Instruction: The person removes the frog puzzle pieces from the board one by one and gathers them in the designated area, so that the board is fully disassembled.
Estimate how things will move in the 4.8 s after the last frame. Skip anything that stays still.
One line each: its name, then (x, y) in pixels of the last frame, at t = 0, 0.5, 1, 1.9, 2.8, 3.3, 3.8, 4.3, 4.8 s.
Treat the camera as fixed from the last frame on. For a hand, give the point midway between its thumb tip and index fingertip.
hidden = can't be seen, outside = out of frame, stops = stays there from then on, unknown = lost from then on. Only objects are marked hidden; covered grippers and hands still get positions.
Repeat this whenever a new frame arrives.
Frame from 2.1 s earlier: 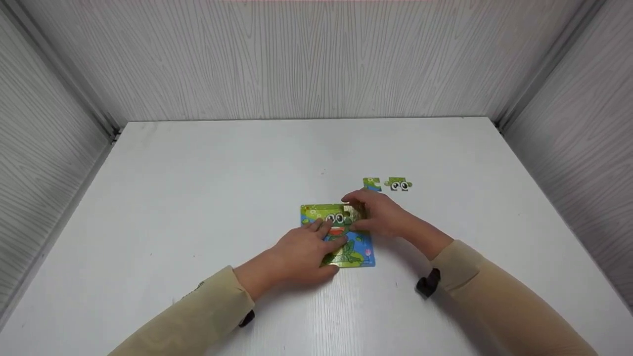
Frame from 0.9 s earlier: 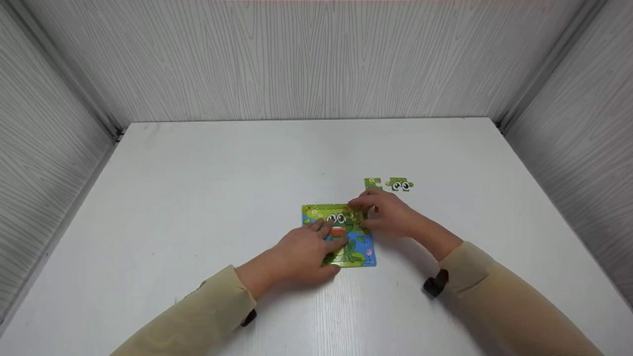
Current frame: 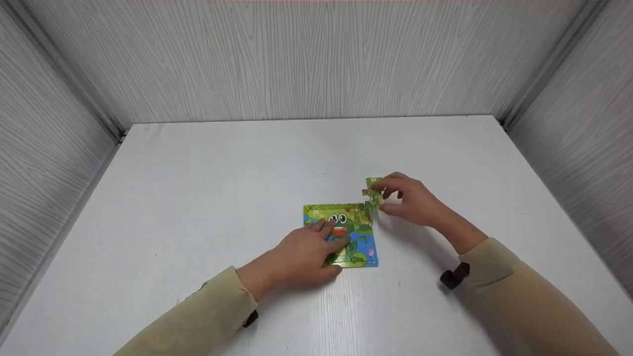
green corner puzzle piece with tree: (373, 199) (404, 180) (425, 180) (428, 182) stops
right hand: (371, 193) (403, 174) (424, 172) (427, 177) (426, 178) (427, 178) (429, 175) (429, 167) (380, 178)

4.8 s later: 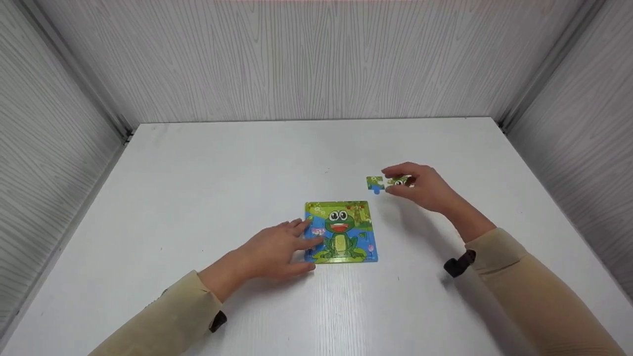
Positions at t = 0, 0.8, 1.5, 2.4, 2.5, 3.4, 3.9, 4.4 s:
right hand: (380, 177) (324, 211) (322, 225) stops

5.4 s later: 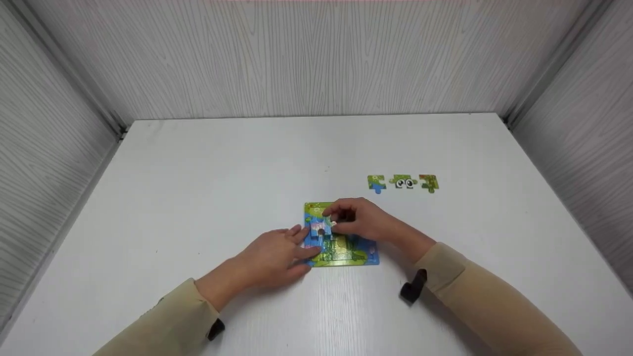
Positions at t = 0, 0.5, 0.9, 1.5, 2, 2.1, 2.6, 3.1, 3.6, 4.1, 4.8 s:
blue puzzle piece with pink lotus: (320, 227) (331, 210) (360, 199) (384, 200) (385, 207) (384, 207) (383, 207) (382, 207) (387, 204) stops
right hand: (324, 218) (335, 202) (362, 192) (385, 193) (387, 197) (387, 198) (384, 200) (385, 200) (385, 196) (359, 203) (334, 221)

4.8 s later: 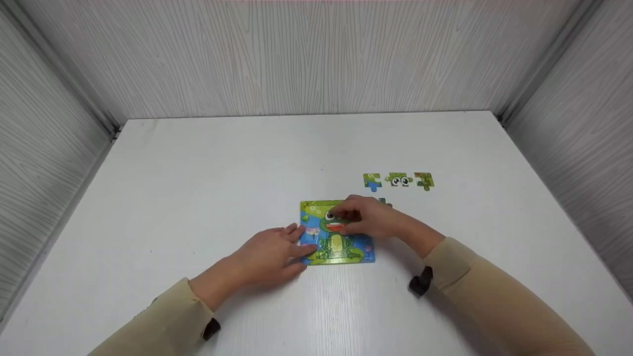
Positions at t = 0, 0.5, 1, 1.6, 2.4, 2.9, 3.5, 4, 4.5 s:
puzzle piece with red frog mouth: (335, 228) (336, 228) (336, 228) (336, 228) (335, 227) (335, 226) (335, 227) (335, 226) (338, 213)
left hand: (307, 252) (318, 252) stops
right hand: (329, 219) (329, 219) (329, 219) (330, 219) (332, 219) (333, 216) (331, 223) (330, 221) (335, 207)

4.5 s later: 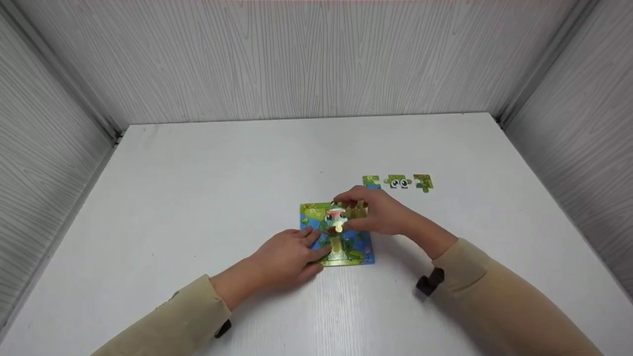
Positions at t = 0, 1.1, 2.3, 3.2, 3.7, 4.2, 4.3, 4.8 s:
puzzle piece with red frog mouth: (337, 216) (395, 198) (409, 205) stops
right hand: (334, 209) (394, 194) (409, 202) (406, 202) (406, 202) (407, 200) (408, 198) (385, 197)

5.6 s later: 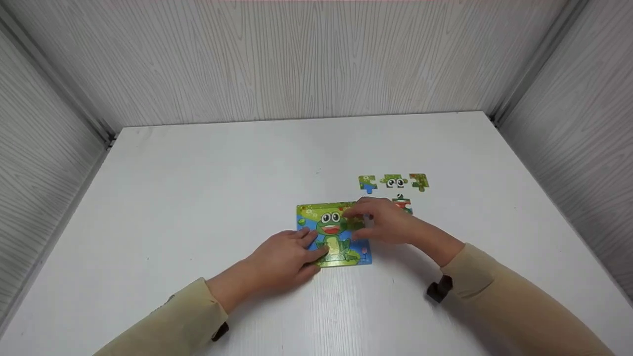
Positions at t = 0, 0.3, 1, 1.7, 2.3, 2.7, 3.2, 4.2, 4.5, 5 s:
blue and green puzzle piece: (351, 233) (350, 233) (350, 233) (350, 233) (348, 232) (349, 232) (351, 231) (357, 227) (371, 213) (396, 202)
right hand: (343, 222) (340, 227) (339, 229) (339, 229) (339, 229) (340, 228) (343, 228) (353, 218) (366, 208) (393, 197)

